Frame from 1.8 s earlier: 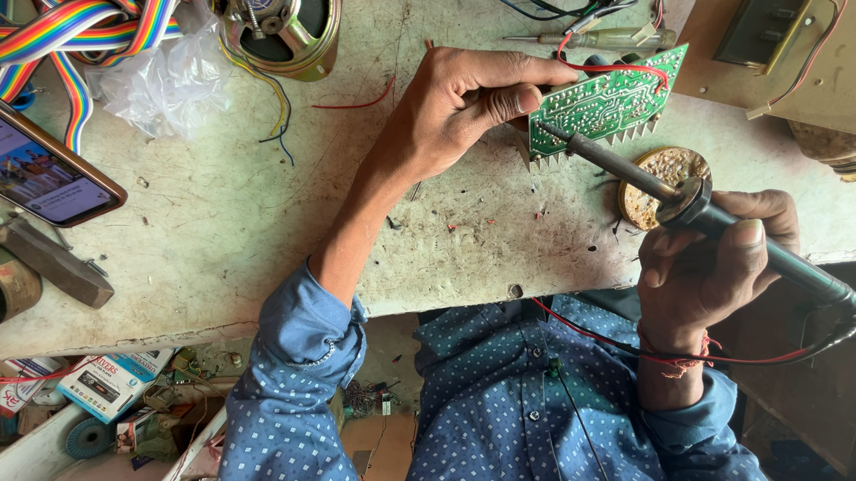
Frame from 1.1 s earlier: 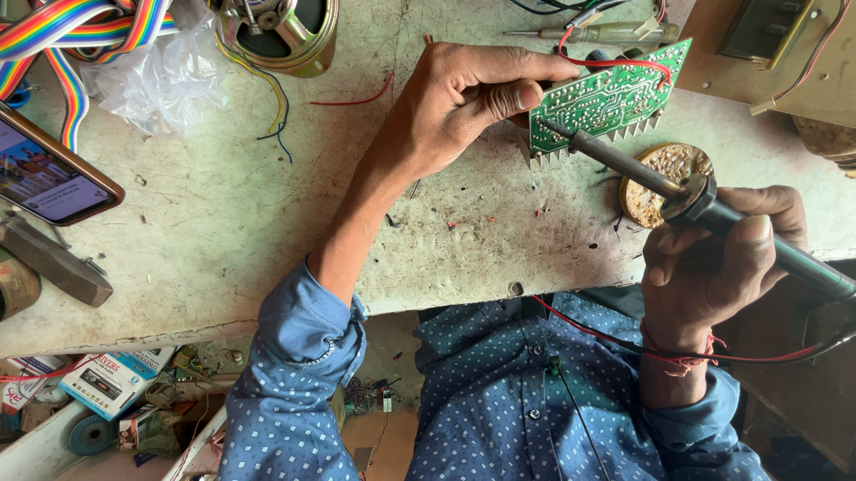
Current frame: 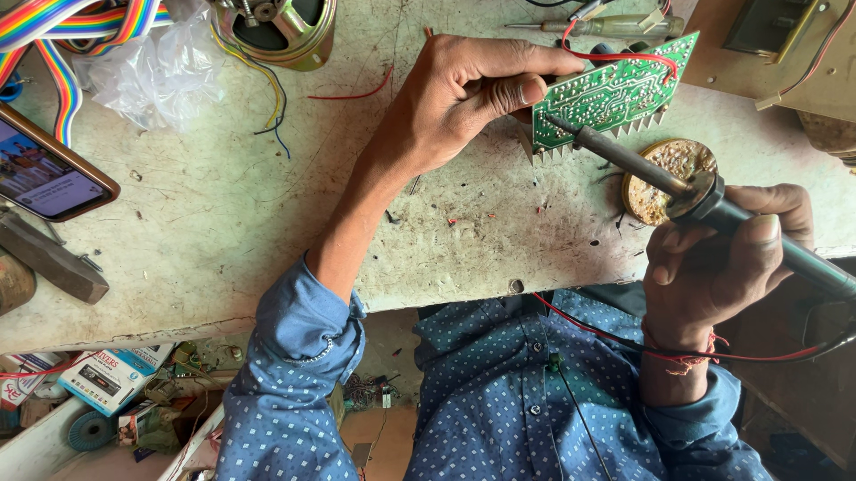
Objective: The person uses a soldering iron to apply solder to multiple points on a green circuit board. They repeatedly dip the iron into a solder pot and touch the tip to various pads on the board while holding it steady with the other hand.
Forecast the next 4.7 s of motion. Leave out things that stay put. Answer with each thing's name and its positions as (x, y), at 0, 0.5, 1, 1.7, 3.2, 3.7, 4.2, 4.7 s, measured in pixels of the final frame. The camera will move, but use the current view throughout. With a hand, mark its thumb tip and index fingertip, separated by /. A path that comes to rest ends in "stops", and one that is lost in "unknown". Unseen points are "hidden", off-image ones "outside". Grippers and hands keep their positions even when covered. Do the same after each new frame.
soldering iron: (700, 198) (696, 198) (788, 243) (789, 289) (722, 282) (689, 212) (693, 207) (698, 205)
right hand: (773, 226)/(736, 211) (767, 225)/(732, 207) outside/(814, 257) (830, 305)/(795, 302) (800, 331)/(751, 291) (758, 252)/(729, 218) (761, 242)/(730, 215) (768, 245)/(738, 215)

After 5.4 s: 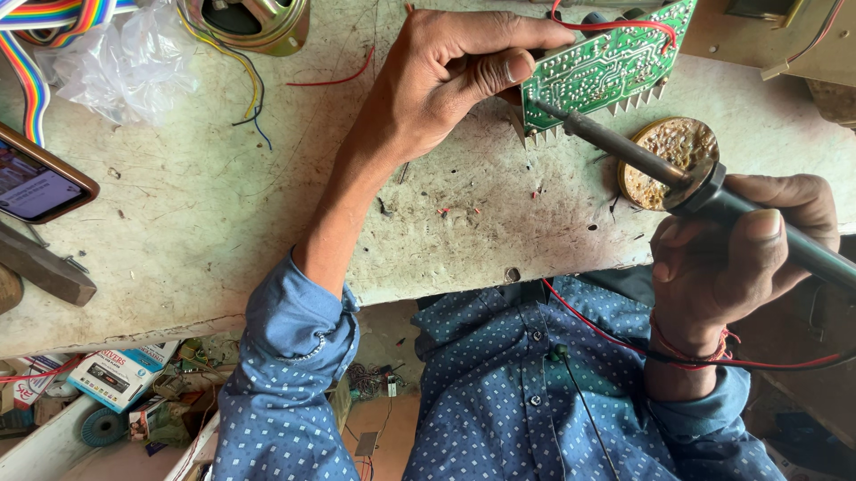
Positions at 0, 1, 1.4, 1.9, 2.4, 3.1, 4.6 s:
green circuit board: (606, 67) (594, 63) (599, 65) (587, 62) (579, 35) (566, 31) (572, 40)
soldering iron: (698, 188) (788, 260) (822, 263) (815, 242) (803, 208) (774, 178) hidden
left hand: (533, 69)/(563, 34) (525, 58)/(554, 28) (539, 57)/(567, 27) (525, 57)/(548, 30) (519, 31)/(529, 0) (504, 23)/outside (541, 22)/outside
right hand: (784, 217)/(743, 200) (828, 274)/(796, 280) outside/(841, 292) outside (746, 252)/(783, 236) (696, 250)/(745, 208) outside

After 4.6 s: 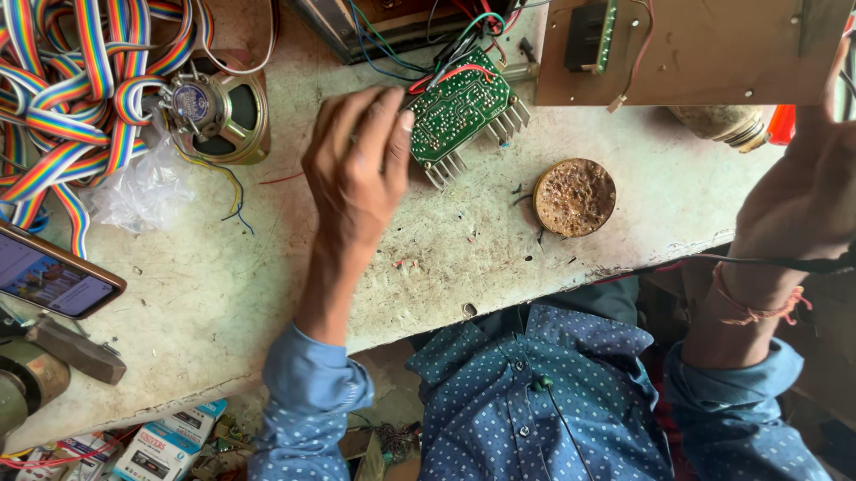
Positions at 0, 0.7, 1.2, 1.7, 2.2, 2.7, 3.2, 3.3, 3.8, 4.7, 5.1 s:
soldering iron: hidden hidden hidden outside outside outside outside outside outside (818, 135) outside
brown wooden panel with wiring: (682, 47) (653, 53) (591, 36) outside (635, 20) (637, 50) (644, 23) (647, 22) (664, 22) outside outside
red-handled screwdriver: (782, 123) (782, 123) (782, 123) (782, 123) (782, 123) (782, 123) outside outside outside outside outside
pliers with pink handles: hidden hidden hidden outside outside outside outside outside outside (800, 123) (812, 97)
left hand: (412, 110)/(403, 87) (734, 110)/(756, 75) (636, 36)/outside (711, 26)/outside (721, 53)/outside (769, 83)/outside (801, 128)/outside (789, 146)/outside outside (689, 72)/outside (747, 46)/outside
right hand: (855, 129)/(795, 118) outside (817, 87)/outside (752, 29)/outside (787, 30)/outside outside outside outside outside (721, 188)/(815, 160) (789, 111)/outside

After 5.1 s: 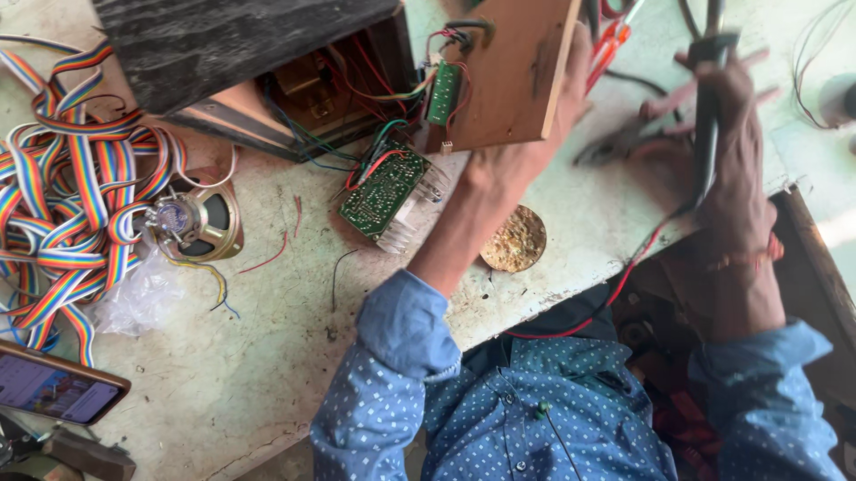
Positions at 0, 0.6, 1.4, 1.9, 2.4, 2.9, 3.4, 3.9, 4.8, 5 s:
soldering iron: (712, 49) (763, 46) (709, 105) (721, 111) (702, 112) (711, 97) (702, 93) (694, 88) hidden hidden
brown wooden panel with wiring: (506, 69) (507, 67) (513, 85) (528, 110) stops
red-handled screwdriver: (609, 47) (617, 26) (596, 32) stops
pliers with pink handles: (649, 127) (693, 47) (663, 43) stops
left hand: (589, 99)/(580, 15) (569, 69)/(589, 25) (595, 123)/(613, 74) (663, 239)/(675, 204) (627, 291)/(644, 256) (607, 298)/(618, 267) (608, 309)/(613, 277) (590, 318)/(593, 281) (411, 428)/(418, 421) (398, 415)/(401, 407)
right hand: (629, 142)/(708, 61) (676, 127)/(743, 66) (707, 170)/(693, 119) (715, 191)/(743, 148) (708, 183)/(732, 156) (718, 171)/(732, 150) (706, 163)/(725, 149) (698, 163)/(717, 143) (671, 153)/(694, 161) (670, 161)/(690, 165)

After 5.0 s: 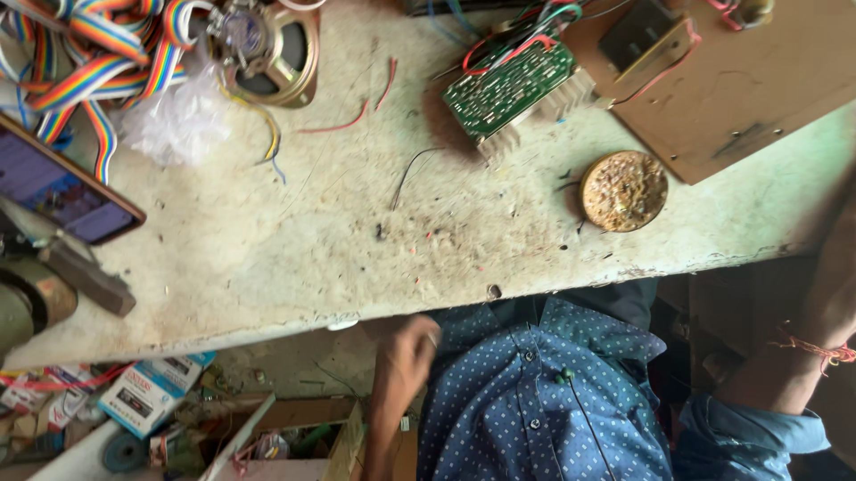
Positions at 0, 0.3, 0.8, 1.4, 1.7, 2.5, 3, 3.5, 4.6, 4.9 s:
green circuit board: (510, 88) (510, 88) (510, 88) (510, 88) (510, 88) (510, 88) (549, 113) (560, 128) (551, 102) (556, 104)
round tin of solder flux: (623, 191) (623, 191) (623, 191) (623, 191) (623, 191) (623, 191) (623, 191) (623, 191) (585, 198) (587, 197)
left hand: (428, 331)/(429, 324) (427, 281)/(417, 263) (431, 328)/(428, 327) (681, 418)/(665, 415) (673, 377)/(660, 356) (527, 144)/(447, 68) (543, 157)/(507, 58) (539, 163)/(520, 81) (534, 141)/(509, 61) (537, 144)/(512, 62)
right hand: (839, 194)/(849, 208) (828, 181)/(840, 191) (853, 183)/outside outside outside (737, 200)/(797, 173) (608, 252)/(667, 166) (577, 245)/(655, 180) (558, 235)/(633, 169) (559, 234)/(632, 168)

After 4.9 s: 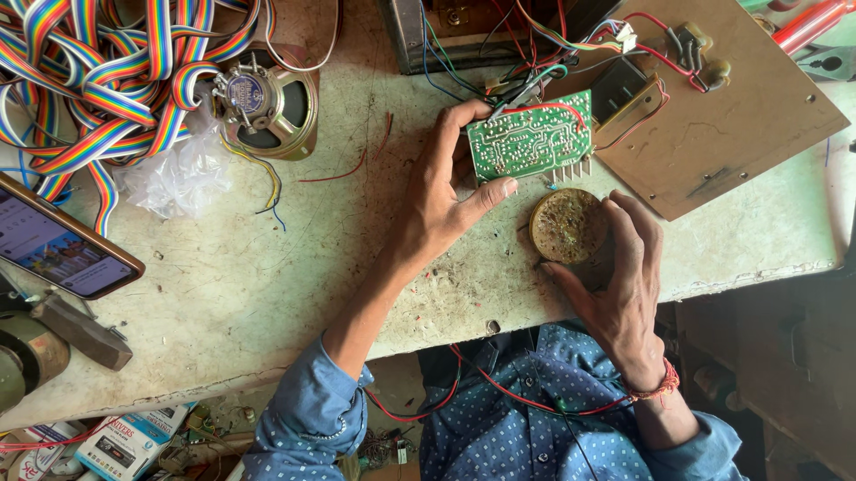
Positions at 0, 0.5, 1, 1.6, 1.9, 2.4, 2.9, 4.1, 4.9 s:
round tin of solder flux: (568, 226) (559, 228) (541, 259) (572, 260) (574, 247) (581, 236) stops
left hand: (517, 186)/(484, 108) (512, 191)/(487, 108) (513, 191)/(487, 111) (515, 196)/(491, 118) (513, 199)/(498, 124) (516, 205)/(502, 121) (513, 204)/(504, 119) (510, 201)/(498, 126) (513, 196)/(501, 123)
right hand: (545, 267)/(610, 203) (540, 272)/(603, 201) (536, 307)/(602, 212) (563, 302)/(618, 222) (560, 289)/(616, 214) (562, 274)/(627, 208) (709, 265)/(778, 226) (764, 333)/(794, 307) (751, 330)/(749, 331)

